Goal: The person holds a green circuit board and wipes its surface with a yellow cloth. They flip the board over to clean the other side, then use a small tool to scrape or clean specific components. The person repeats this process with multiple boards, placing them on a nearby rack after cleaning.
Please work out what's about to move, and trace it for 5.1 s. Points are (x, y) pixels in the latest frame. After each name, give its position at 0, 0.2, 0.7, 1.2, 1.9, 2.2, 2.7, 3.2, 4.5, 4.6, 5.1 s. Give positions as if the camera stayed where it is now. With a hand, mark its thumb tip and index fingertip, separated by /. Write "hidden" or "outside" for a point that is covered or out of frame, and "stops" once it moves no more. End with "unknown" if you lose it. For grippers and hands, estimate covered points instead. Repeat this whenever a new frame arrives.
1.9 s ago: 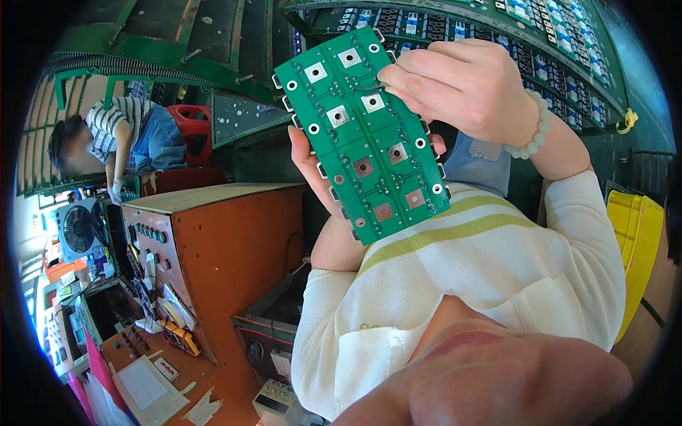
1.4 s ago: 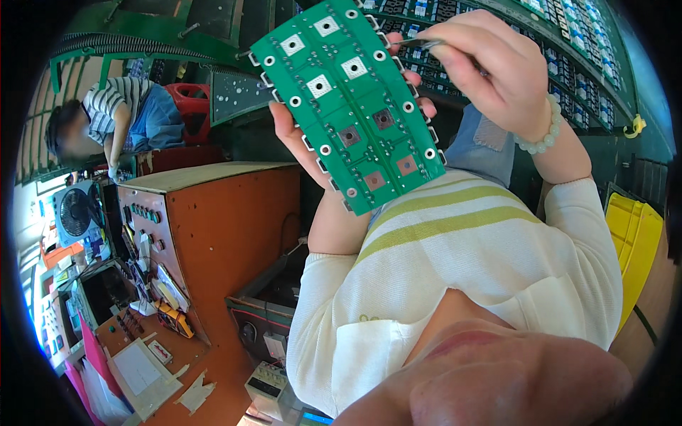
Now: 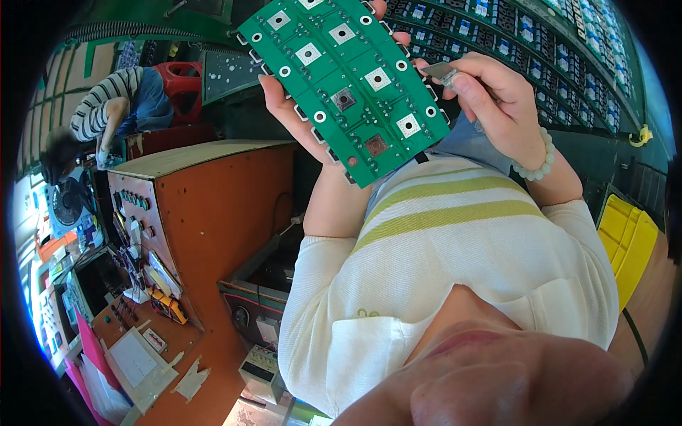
green circuit board with silver pads: (343, 80) (344, 81) (353, 79) (348, 81) (346, 76) (345, 71) (345, 73) (347, 69) (357, 71) (362, 70) (369, 78)
left hand: (257, 71)/outside (258, 68)/outside (271, 62)/outside (267, 68)/outside (263, 72)/outside (263, 80)/outside (266, 79)/outside (260, 81)/outside (273, 64)/outside (282, 61)/outside (295, 53)/(372, 1)
right hand: (456, 83)/(445, 78) (450, 88)/(437, 83) (445, 96)/(429, 93) (444, 97)/(430, 96) (443, 97)/(428, 84) (444, 98)/(430, 86) (445, 101)/(434, 89) (445, 100)/(436, 90) (445, 104)/(435, 90) stops

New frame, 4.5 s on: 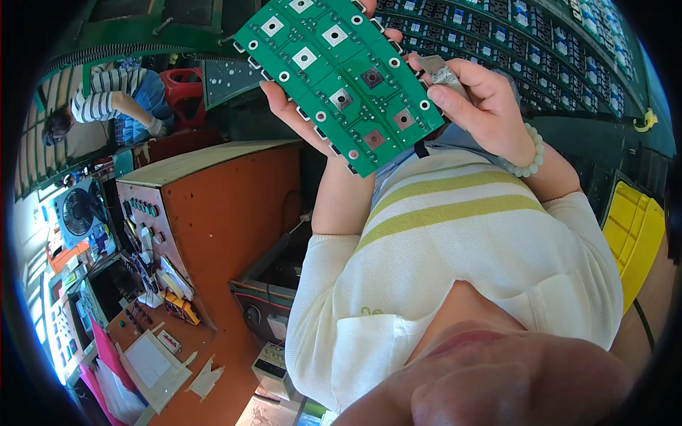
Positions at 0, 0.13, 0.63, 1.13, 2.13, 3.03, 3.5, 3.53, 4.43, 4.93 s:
green circuit board with silver pads: (340, 71) (345, 70) (352, 77) (360, 77) (344, 78) (354, 77) (367, 75) (364, 79) (442, 19) (440, 40)
small metal scraper blade: (442, 73) (443, 74) (442, 74) (442, 71) (429, 62) (442, 40) (454, 35) (454, 35) (604, 61) (638, 80)
left hand: (256, 74)/outside (265, 69)/outside (278, 60)/outside (288, 57)/(361, 7) (271, 94)/(322, 27) (302, 127)/(340, 19) (316, 137)/(344, 19) (324, 135)/(345, 19) (459, 60)/outside (448, 26)/outside
right hand: (434, 97)/(424, 84) (434, 98)/(424, 84) (430, 100)/(421, 87) (431, 94)/(422, 86) (424, 64)/(416, 76) (436, 48)/(424, 55) (443, 45)/(430, 51) (446, 44)/(433, 48) unknown

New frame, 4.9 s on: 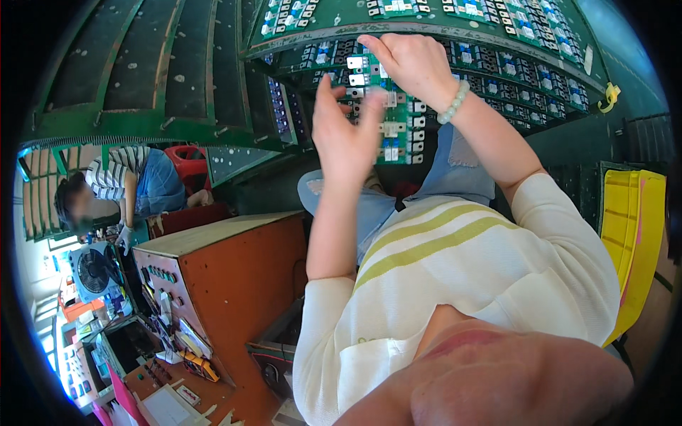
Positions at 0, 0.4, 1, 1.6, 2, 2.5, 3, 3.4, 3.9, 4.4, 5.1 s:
green circuit board with silver pads: (386, 112) (380, 118) (369, 119) (368, 123) (373, 117) (370, 139) (366, 141) (366, 142) (365, 143) (375, 136) (376, 121)
left hand: (387, 99)/(330, 78) (327, 48)/(339, 66) (321, 60)/(340, 80) (310, 56)/(329, 86) (267, 92)/(339, 79) (390, 190)/(377, 138) (395, 195)/(374, 144) (392, 197)/(373, 151) (387, 191)/(363, 142) (294, 145)/(355, 121) (346, 138)/(370, 119)
right hand: (363, 45)/(388, 59) (338, 51)/(367, 59) (341, 69)/(337, 62) (328, 67)/(349, 75) (327, 48)/(349, 60) (321, 58)/(354, 74) (314, 74)/(350, 78) (312, 54)/(348, 93) (330, 94)/(339, 97) (336, 71)/(337, 77) (348, 71)/(347, 75)

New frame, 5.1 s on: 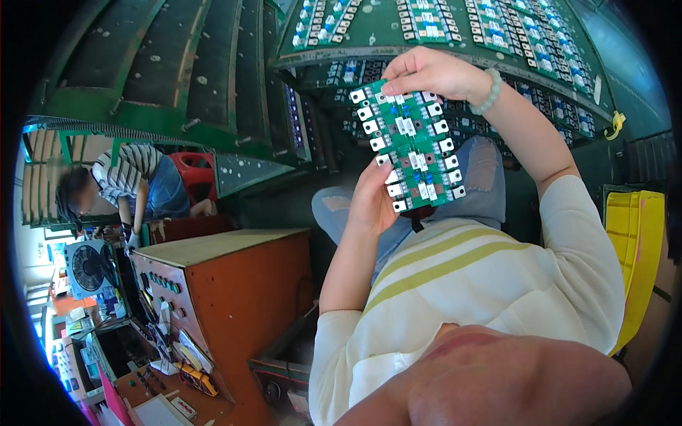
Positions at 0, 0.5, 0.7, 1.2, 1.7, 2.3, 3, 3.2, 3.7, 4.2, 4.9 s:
green circuit board with silver pads: (410, 144) (394, 107) (392, 109) (383, 106) (397, 100) (431, 109) (439, 110) (439, 108) (438, 102) (371, 58) (338, 18)
left hand: (383, 159)/(404, 141) (408, 155)/(396, 130) (409, 160)/(395, 132) (406, 168)/(387, 137) (389, 148)/(377, 132) (394, 166)/(409, 150) (403, 175)/(346, 192) (421, 169)/(366, 174) (394, 148)/(409, 119) (365, 95)/(357, 83) (309, 18)/(310, 27)
right hand: (387, 91)/(384, 95) (383, 53)/(378, 56) (386, 37)/(374, 46) (432, 19)/(391, 36) (430, 149)/(421, 60) unknown

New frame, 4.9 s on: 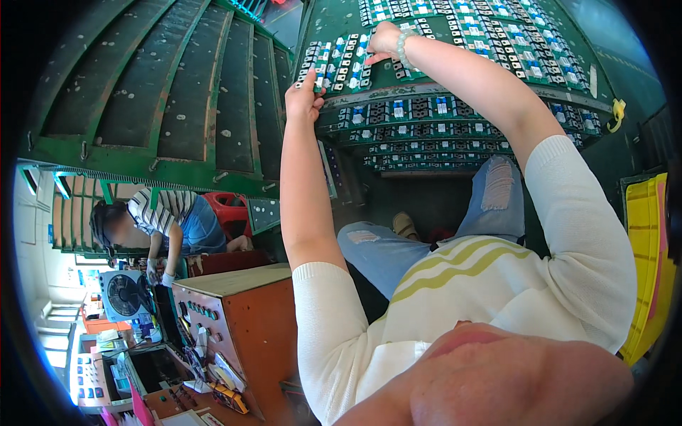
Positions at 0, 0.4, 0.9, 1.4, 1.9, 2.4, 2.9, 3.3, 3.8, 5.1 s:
small metal scraper blade: (594, 79) (594, 79) (594, 79) (594, 79) hidden hidden hidden (412, 219) (416, 221) (408, 187)
green circuit board with yellow-taped pads: (413, 51) (413, 51) (412, 50) (380, 82) (378, 153) (343, 198) (342, 204) (334, 212) (338, 212) (343, 218)
yellow tape strip: hidden hidden hidden hidden (403, 141) (373, 183) (361, 182) (347, 186) (349, 191) (372, 192)
yellow tape strip: hidden hidden hidden hidden (353, 169) (325, 223) (320, 223) (312, 232) (317, 239) (326, 240)
left hand: (312, 69)/(315, 77) (312, 79)/(297, 80) (361, 81)/(355, 84) (358, 100)/(361, 84) (323, 153)/(381, 109) (292, 213)/(343, 153) (288, 215)/(329, 154) (281, 230)/(312, 166) (286, 237)/(315, 172) (297, 230)/(341, 173)
right hand: (363, 43)/(366, 42) (406, 33)/(425, 28) (405, 55)/(417, 47) (417, 122)/(413, 100) (571, 55)/(583, 55) (588, 65)/(598, 67) unknown

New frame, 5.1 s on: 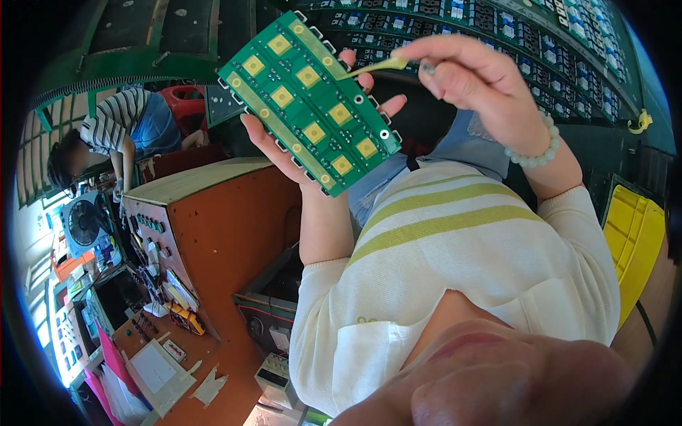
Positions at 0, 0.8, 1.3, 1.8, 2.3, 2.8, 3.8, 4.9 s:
small metal scraper blade: (428, 69) (386, 126) (368, 151) hidden hidden hidden hidden (439, 118)
green circuit board with yellow-taped pads: (309, 102) (320, 84) (315, 88) (319, 93) (355, 98) (355, 95) (356, 73) (319, 80)
yellow tape strip: (360, 70) (305, 126) (298, 130) (301, 135) (325, 80) (554, 90) (647, 137) hidden
yellow tape strip: (281, 133) (294, 92) (293, 99) (295, 106) (344, 61) (560, 84) (647, 137) hidden
left hand: (243, 119)/(315, 46) (266, 87)/(326, 41) (259, 97)/(319, 44) (263, 105)/(323, 48) (293, 90)/(359, 53) (300, 83)/(367, 50) (301, 63)/(368, 29) (252, 88)/(326, 27)
right hand: (439, 74)/(399, 55) (377, 150)/(348, 140) (385, 161)/(345, 144) (380, 166)/(348, 151) (405, 66)/(369, 37) outside (635, 132)/(644, 128) (449, 125)/(437, 72)

